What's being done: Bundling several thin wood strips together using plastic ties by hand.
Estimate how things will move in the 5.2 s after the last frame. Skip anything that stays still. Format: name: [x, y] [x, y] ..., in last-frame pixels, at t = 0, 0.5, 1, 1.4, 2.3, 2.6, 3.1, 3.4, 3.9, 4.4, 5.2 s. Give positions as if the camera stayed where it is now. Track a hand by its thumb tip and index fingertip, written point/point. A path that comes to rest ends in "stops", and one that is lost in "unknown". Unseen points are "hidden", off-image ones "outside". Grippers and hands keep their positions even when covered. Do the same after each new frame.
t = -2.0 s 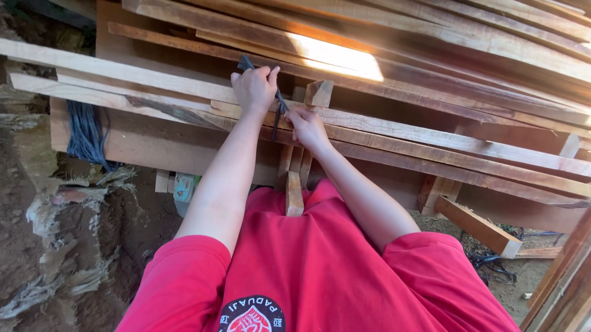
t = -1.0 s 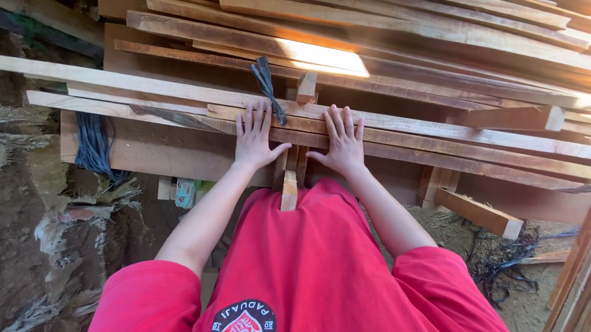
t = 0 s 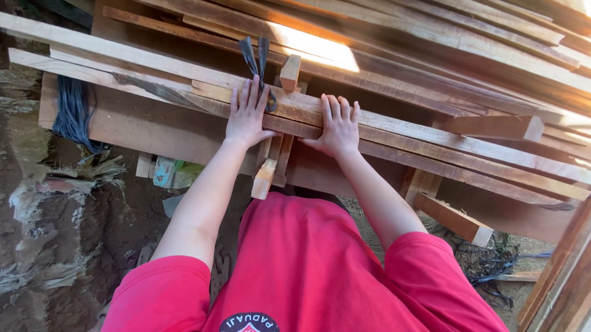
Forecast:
long black plastic tie: hidden hidden hidden hidden [68, 107] [75, 107] [111, 90] [183, 110] [402, 167] [411, 140] [416, 121]
left hand: [272, 135]/[266, 85] [271, 134]/[261, 87] [248, 130]/[231, 94] [102, 105]/[94, 94] [59, 104]/[57, 103] [77, 116]/[80, 113] [72, 96]/[79, 95] [113, 93]/[121, 91] [303, 129]/[300, 118] [356, 159]/[382, 114] [360, 155]/[388, 115]
right hand: [307, 144]/[325, 96] [306, 142]/[324, 95] [289, 124]/[295, 98] [118, 86]/[122, 73] [66, 98]/[74, 98] [67, 94]/[68, 103] [100, 82]/[100, 83] [158, 71]/[166, 84] [402, 156]/[395, 156] [409, 146]/[407, 140] [414, 123]/[413, 119]

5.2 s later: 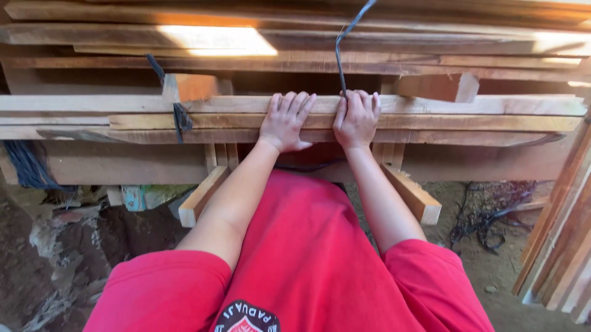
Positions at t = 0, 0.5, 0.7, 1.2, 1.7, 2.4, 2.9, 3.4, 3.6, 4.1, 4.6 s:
long black plastic tie: [345, 95] [347, 96] [347, 101] [321, 177] [322, 166] [321, 157] [330, 158] [343, 123] [352, 128] [347, 98] [343, 82]
left hand: [306, 141]/[315, 95] [309, 141]/[317, 95] [308, 144]/[317, 97] [307, 145]/[318, 97] [309, 145]/[315, 98] [364, 101]/[340, 103] [360, 96]/[357, 99] [348, 98]/[344, 108] [344, 91]/[341, 106] [339, 90]/[338, 109] [342, 90]/[334, 108]
right hand: [342, 98]/[341, 94] [345, 99]/[346, 96] [346, 102]/[346, 99] [337, 178]/[334, 177] [347, 152]/[340, 157] [330, 144]/[330, 139] [326, 158]/[327, 159] [348, 153]/[345, 171] [366, 90]/[357, 113] [372, 21]/[341, 35] [335, 107]/[334, 98]

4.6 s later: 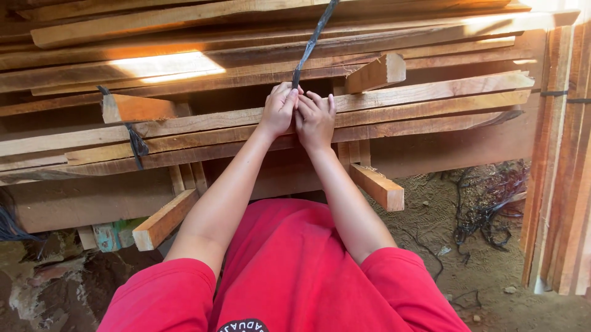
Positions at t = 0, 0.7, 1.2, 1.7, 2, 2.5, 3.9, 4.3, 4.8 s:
long black plastic tie: [296, 83] [299, 90] [326, 88] [286, 77] [287, 82] [299, 74] [298, 79] stops
left hand: [296, 90]/[292, 109] [293, 107]/[296, 105] [290, 87]/[294, 102] [288, 75]/[293, 81] [291, 73]/[291, 58] [299, 50]/[304, 64] [305, 84]/[305, 82] [305, 79]/[301, 82] [299, 75]/[300, 84]
right hand: [295, 108]/[292, 100] [293, 97]/[297, 99] [324, 85]/[311, 93] [295, 92]/[287, 81] [294, 78]/[295, 91] [301, 78]/[294, 92] [310, 85]/[303, 81] [307, 97]/[300, 95] [302, 80]/[298, 77]

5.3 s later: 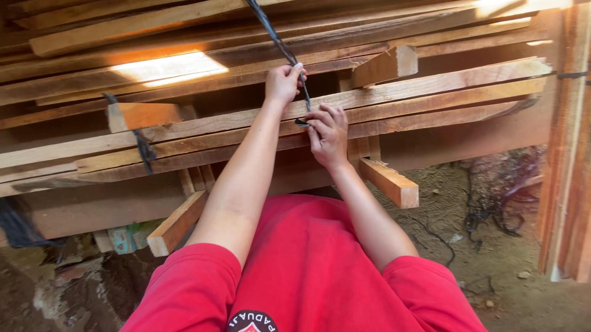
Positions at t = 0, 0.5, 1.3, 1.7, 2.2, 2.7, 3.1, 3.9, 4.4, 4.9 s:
long black plastic tie: [307, 101] [310, 110] [308, 109] [310, 104] [314, 80] [310, 99] [313, 105] [313, 105] [312, 103] [321, 96]
left hand: [301, 65]/[305, 73] [315, 86]/[313, 104] [310, 88]/[314, 110] [312, 70]/[312, 89] [313, 74]/[311, 91] [313, 67]/[314, 91] [318, 102]/[316, 99] [316, 85]/[317, 98] [311, 80]/[316, 92] [321, 95]/[324, 96]
right hand: [306, 125]/[305, 126] [312, 120]/[311, 123] [306, 128]/[308, 125] [309, 125]/[310, 125] [317, 86]/[313, 98] [309, 118]/[308, 125] [308, 119]/[309, 126] [308, 122]/[310, 126] [310, 121]/[310, 126] [326, 81]/[322, 92]

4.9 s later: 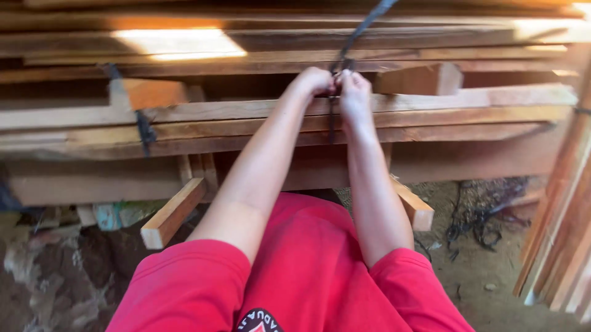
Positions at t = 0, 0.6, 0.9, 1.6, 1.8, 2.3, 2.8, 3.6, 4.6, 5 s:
long black plastic tie: [334, 88] [327, 103] [326, 103] [330, 75] [330, 77] [329, 82] [328, 83] [334, 83] stops
left hand: [333, 86]/[336, 87] [332, 97]/[332, 94] [328, 88]/[332, 94] [323, 73]/[320, 81] [325, 71]/[321, 80] [326, 65]/[331, 79] [323, 61]/[327, 74] [334, 63]/[336, 74] [329, 88]/[329, 82] [326, 91]/[327, 85]
right hand: [344, 72]/[339, 85] [326, 121]/[322, 135] [330, 118]/[320, 131] [335, 63]/[326, 72] [328, 99]/[334, 87] [324, 89]/[328, 90] [333, 82]/[331, 81] [331, 83]/[326, 84] [326, 84]/[338, 81] [331, 93]/[335, 78]

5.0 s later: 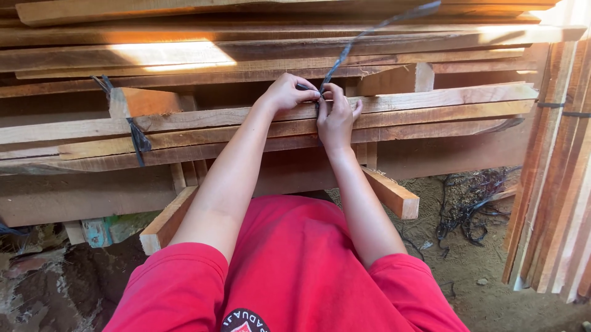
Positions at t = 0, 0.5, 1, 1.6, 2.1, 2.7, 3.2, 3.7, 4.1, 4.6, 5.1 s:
left hand: [316, 98]/[317, 93] [317, 97]/[318, 93] [316, 96]/[318, 92] [317, 97]/[318, 93] [312, 98]/[319, 79] [320, 90]/[317, 94] [317, 85]/[312, 89] [319, 82]/[316, 84] [319, 82]/[316, 86] [319, 83]/[316, 85] [319, 77]/[313, 85]
right hand: [321, 100]/[324, 86] [322, 97]/[320, 94] [322, 98]/[323, 89] [316, 104]/[324, 89] [319, 98]/[322, 96] [318, 101]/[325, 100] [317, 116]/[319, 122] [322, 113]/[322, 113] [328, 108]/[323, 105] [320, 111]/[317, 109] [323, 104]/[315, 105]

